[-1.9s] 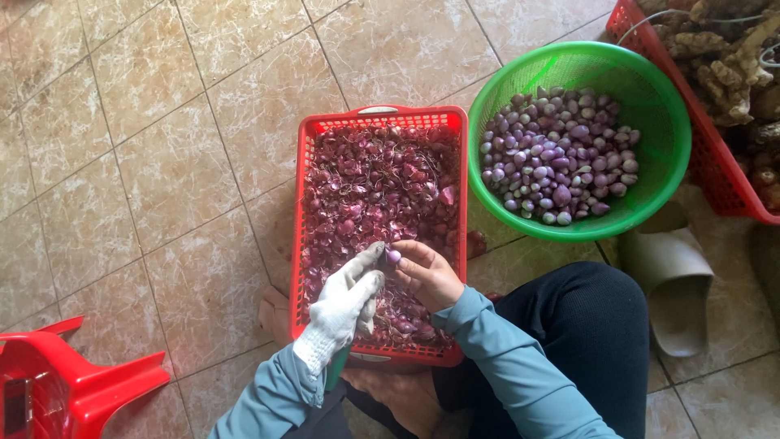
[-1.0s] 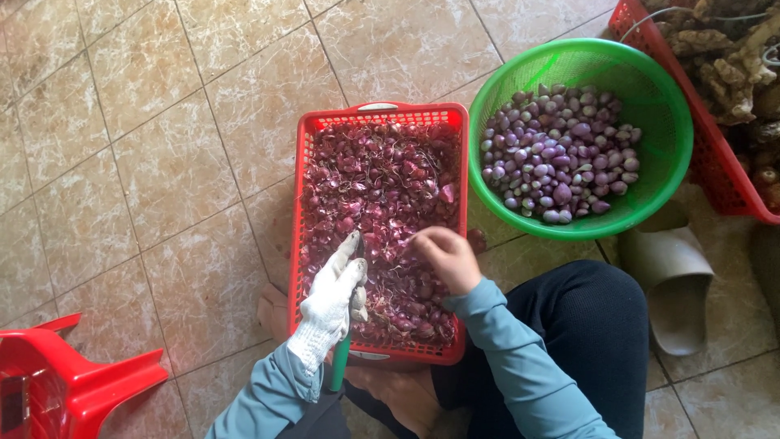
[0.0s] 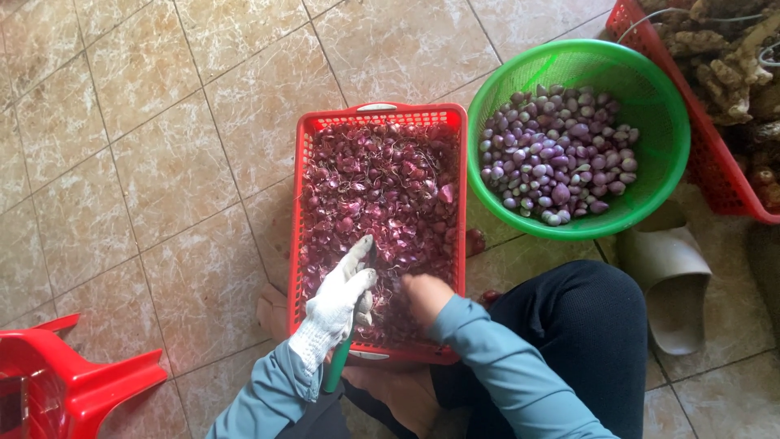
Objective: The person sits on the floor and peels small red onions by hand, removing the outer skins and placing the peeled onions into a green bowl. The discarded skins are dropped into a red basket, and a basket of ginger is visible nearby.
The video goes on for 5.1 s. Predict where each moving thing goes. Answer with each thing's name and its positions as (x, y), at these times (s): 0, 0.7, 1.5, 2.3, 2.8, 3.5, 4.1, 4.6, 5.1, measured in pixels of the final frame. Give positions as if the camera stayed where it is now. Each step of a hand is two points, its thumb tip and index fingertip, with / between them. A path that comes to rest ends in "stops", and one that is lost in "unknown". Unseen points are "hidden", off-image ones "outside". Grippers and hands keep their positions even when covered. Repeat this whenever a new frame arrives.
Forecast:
small red onion: hidden (386, 265) (390, 259) (398, 256) (407, 254) (398, 256) (400, 259) (390, 260) (393, 255)
left hand: (372, 275)/(366, 241) (373, 273)/(374, 256) (380, 272)/(383, 253) (394, 288)/(392, 247) (380, 275)/(378, 247) (393, 292)/(392, 248) (394, 288)/(399, 250) (369, 272)/(370, 245) (373, 275)/(370, 240)
right hand: (414, 297)/(412, 294) (378, 279)/(379, 258) (390, 263)/(393, 251) (398, 260)/(397, 249) (399, 267)/(392, 241) (398, 256)/(394, 252) (393, 263)/(397, 256) (393, 263)/(387, 249) (395, 259)/(394, 241)

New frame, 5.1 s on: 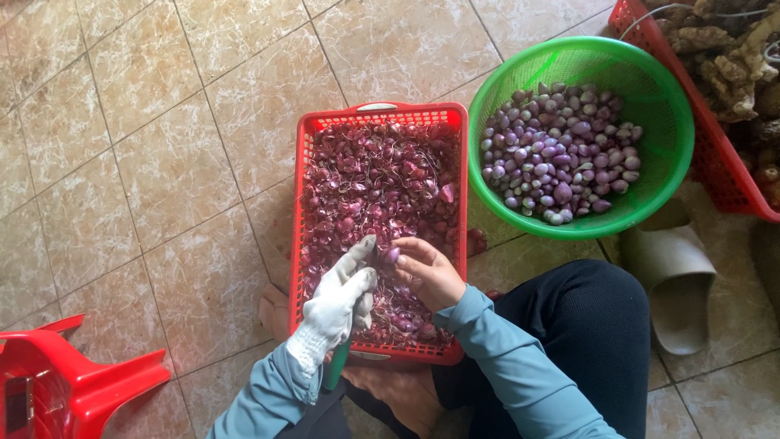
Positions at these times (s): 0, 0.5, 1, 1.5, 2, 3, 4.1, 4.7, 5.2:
left hand: (373, 275)/(369, 240) (389, 287)/(387, 249) (375, 276)/(373, 233) (365, 270)/(363, 238) (379, 279)/(378, 244) (381, 285)/(382, 249) (388, 294)/(385, 249) (380, 277)/(380, 243) (375, 278)/(376, 244)

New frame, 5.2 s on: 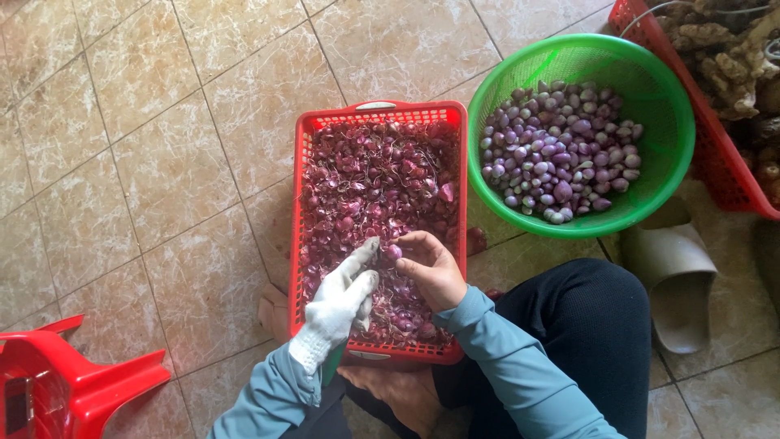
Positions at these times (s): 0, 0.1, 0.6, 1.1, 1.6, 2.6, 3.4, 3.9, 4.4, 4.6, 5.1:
left hand: (373, 278)/(374, 244) (386, 285)/(387, 239) (383, 286)/(381, 241) (378, 284)/(380, 246) (366, 274)/(359, 240) (377, 281)/(371, 239) (385, 287)/(385, 258) (381, 287)/(373, 236) (382, 285)/(381, 247) (365, 271)/(369, 233) (378, 285)/(374, 241)
right hand: (394, 262)/(401, 238) (392, 262)/(400, 237) (392, 262)/(397, 236) (394, 257)/(395, 240) (422, 242)/(414, 228) (399, 315)/(406, 308) (384, 282)/(385, 261) (395, 254)/(400, 243) (393, 262)/(403, 250) (394, 260)/(402, 245) (395, 259)/(393, 247)

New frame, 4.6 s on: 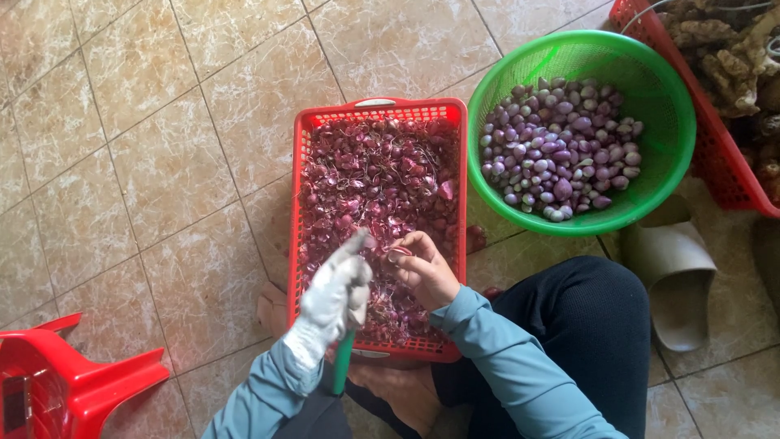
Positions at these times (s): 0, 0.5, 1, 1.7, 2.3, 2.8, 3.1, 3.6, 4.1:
left hand: (366, 268)/(370, 231) (379, 283)/(374, 239) (389, 279)/(389, 250) (384, 285)/(374, 239) (379, 270)/(383, 243) (371, 268)/(371, 242) (375, 274)/(375, 244) (378, 277)/(382, 244) (392, 273)/(388, 243)
right hand: (394, 258)/(402, 243) (395, 257)/(393, 244) (395, 259)/(392, 255) (398, 254)/(395, 231) (399, 253)/(398, 231) (400, 254)/(399, 233) (397, 256)/(397, 238) (400, 252)/(406, 239) (398, 255)/(406, 251)

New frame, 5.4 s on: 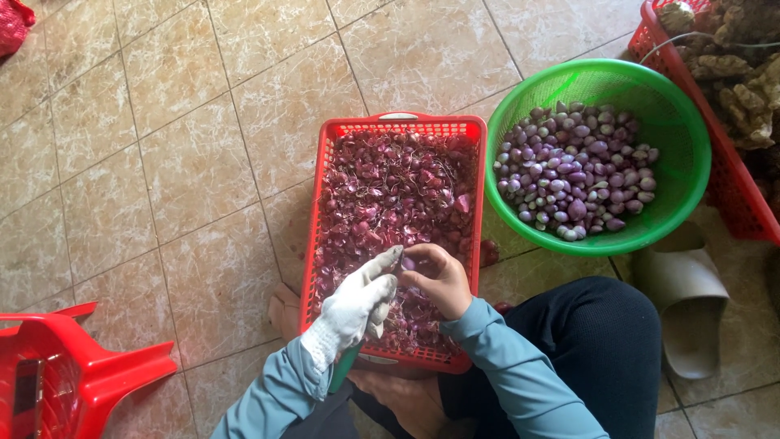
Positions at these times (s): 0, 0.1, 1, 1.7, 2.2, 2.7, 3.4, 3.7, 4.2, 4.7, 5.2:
green-handled knife: (363, 329) (364, 329) (369, 332) (364, 326) (361, 322) (362, 322) (341, 312) (334, 319) (335, 328) (348, 331) (366, 339)
handful of onion skins: hidden hidden hidden hidden hidden hidden hidden hidden (402, 276) (390, 269) (242, 266)
left hand: (393, 282)/(394, 247) (394, 280)/(395, 249) (406, 294)/(404, 245) (386, 276)/(390, 245) (382, 274)/(377, 242) (383, 275)/(379, 238) (340, 253)/(333, 225) (333, 259)/(327, 229) (336, 269)/(332, 239) (355, 278)/(356, 253) (366, 283)/(363, 274)
right hand: (396, 278)/(404, 252) (398, 272)/(405, 250) (417, 263)/(414, 245) (411, 263)/(406, 244) (428, 269)/(422, 267) (379, 345)/(362, 332) (355, 295)/(346, 275) (393, 343)/(392, 307) (416, 284)/(412, 260) (400, 263)/(403, 245) (260, 240)/(260, 222)

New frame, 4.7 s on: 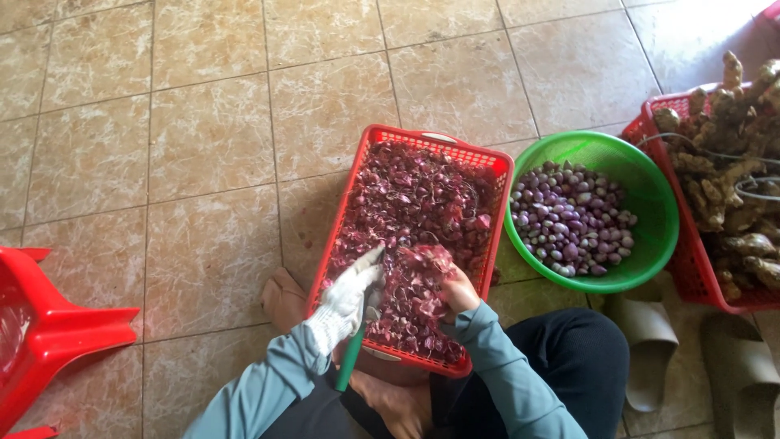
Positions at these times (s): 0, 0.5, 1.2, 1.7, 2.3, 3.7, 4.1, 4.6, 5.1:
green-handled knife: (362, 321) (362, 337) (334, 308) (327, 310) (330, 305) (335, 309) (337, 315) (338, 320) (340, 322)
handful of onion skins: (427, 265) (277, 237) (263, 233) stops
handful of onion skins: hidden hidden hidden hidden hidden (418, 301) (424, 273) (405, 280) (416, 269)
left hand: (381, 271)/(380, 249) (373, 282)/(369, 274) (328, 259)/(326, 242) (322, 251)/(316, 232) (310, 254)/(305, 237) (334, 254)/(333, 237) (340, 256)/(340, 238) (351, 262)/(352, 241) (355, 264)/(356, 242)
right hand: (418, 266)/(421, 251) (280, 218)/(281, 201) (345, 238)/(352, 195) (435, 216)/(447, 189) (390, 316)/(390, 296) (433, 300)/(425, 278) (446, 284)/(437, 243) (425, 276)/(397, 244) (425, 253)/(413, 249)

